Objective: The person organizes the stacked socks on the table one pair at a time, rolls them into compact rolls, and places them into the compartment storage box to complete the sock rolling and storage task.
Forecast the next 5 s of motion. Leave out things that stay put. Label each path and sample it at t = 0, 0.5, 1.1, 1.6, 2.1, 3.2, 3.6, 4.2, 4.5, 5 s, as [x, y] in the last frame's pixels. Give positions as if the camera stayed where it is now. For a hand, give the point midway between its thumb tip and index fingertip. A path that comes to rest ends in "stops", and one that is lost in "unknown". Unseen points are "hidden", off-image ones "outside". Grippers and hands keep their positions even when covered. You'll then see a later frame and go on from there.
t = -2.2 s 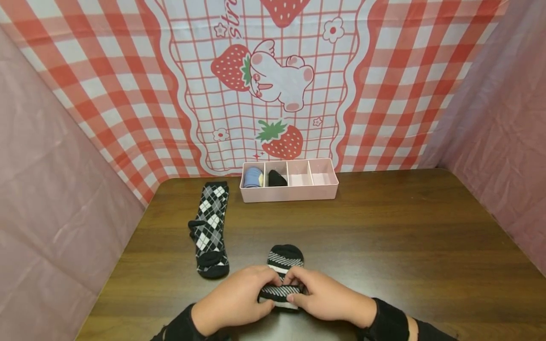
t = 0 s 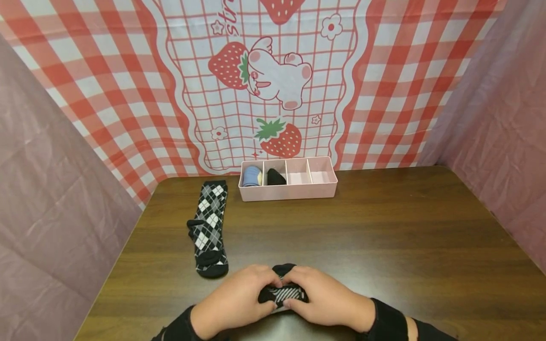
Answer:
black and white striped socks: [282, 292] [284, 293] [286, 291] [283, 297] [283, 296] [285, 289] [289, 291] [295, 292] stops
left hand: [285, 296] [288, 294] [289, 287] [285, 281] [284, 278] [284, 282] [288, 283] [295, 290] [297, 291] [282, 256]
right hand: [285, 293] [288, 287] [289, 288] [288, 295] [286, 295] [292, 273] [302, 283] [296, 279] stops

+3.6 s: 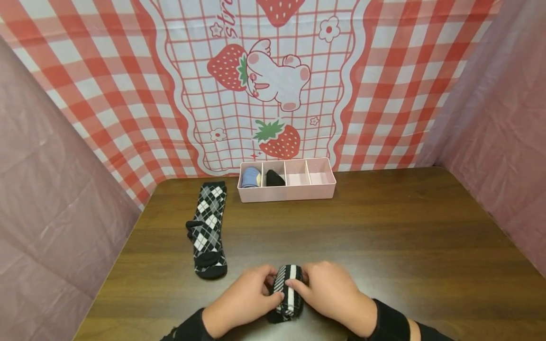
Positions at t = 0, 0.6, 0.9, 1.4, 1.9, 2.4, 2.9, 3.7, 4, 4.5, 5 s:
black and white striped socks: [288, 292] [293, 292] [295, 292] [294, 293] [294, 293] [295, 292] [295, 292] [301, 267] [307, 220] [298, 167] [292, 171]
left hand: [287, 284] [294, 291] [295, 292] [280, 256] [250, 173] [246, 166] stops
right hand: [301, 283] [294, 280] [295, 281] [295, 280] [294, 280] [296, 280] [297, 280] [302, 253] [310, 211] [303, 161] [302, 155]

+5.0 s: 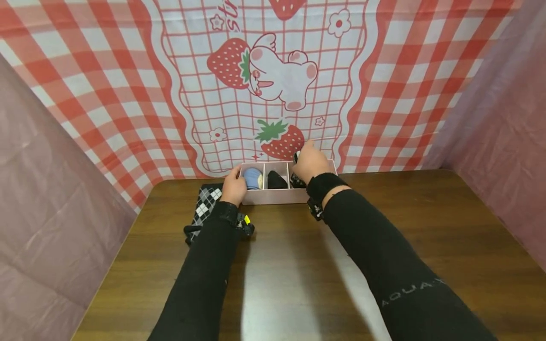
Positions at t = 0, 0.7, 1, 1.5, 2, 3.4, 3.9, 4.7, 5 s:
black and grey argyle socks: [201, 211] [201, 211] [201, 211] [201, 211] [208, 236] [227, 263] [249, 275] [281, 276] [287, 276]
left hand: [246, 169] [245, 169] [246, 169] [243, 159] [219, 201] [235, 236] [256, 247] [287, 250] [293, 248]
right hand: [306, 156] [300, 172] [299, 175] [277, 178] [225, 269] [240, 315] [261, 333] [290, 333] [296, 332]

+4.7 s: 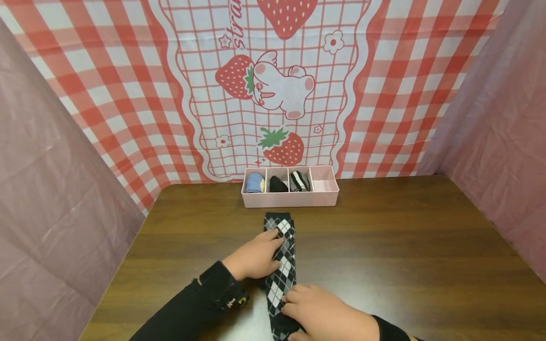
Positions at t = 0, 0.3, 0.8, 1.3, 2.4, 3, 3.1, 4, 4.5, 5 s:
left hand: [287, 249] [293, 247] [292, 290] [293, 328] [290, 327] [289, 317] [288, 316] [288, 317] [287, 310] [287, 307]
right hand: [289, 324] [294, 324] [294, 326] [290, 325] [301, 330] [304, 323] [303, 322] [298, 308] [296, 307] [292, 310]

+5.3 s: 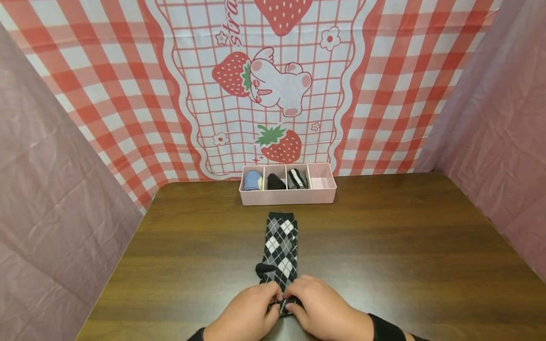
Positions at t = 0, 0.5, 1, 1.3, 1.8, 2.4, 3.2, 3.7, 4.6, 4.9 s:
black and grey argyle socks: [281, 267] [283, 269] [285, 272] [285, 272] [286, 272] [285, 272] [289, 276] [290, 277] [284, 279] [283, 278]

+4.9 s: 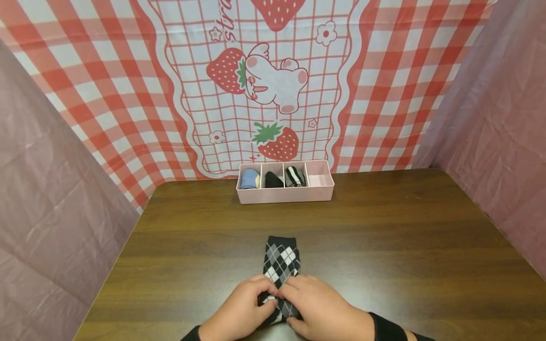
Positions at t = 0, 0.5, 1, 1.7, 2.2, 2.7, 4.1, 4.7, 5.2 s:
black and grey argyle socks: [281, 278] [283, 278] [285, 282] [280, 287] [274, 291] [279, 294] [278, 295] [278, 300] [281, 303]
right hand: [287, 307] [288, 303] [291, 297] [291, 295] [285, 315] [283, 310] [284, 301] [282, 300] [286, 291]

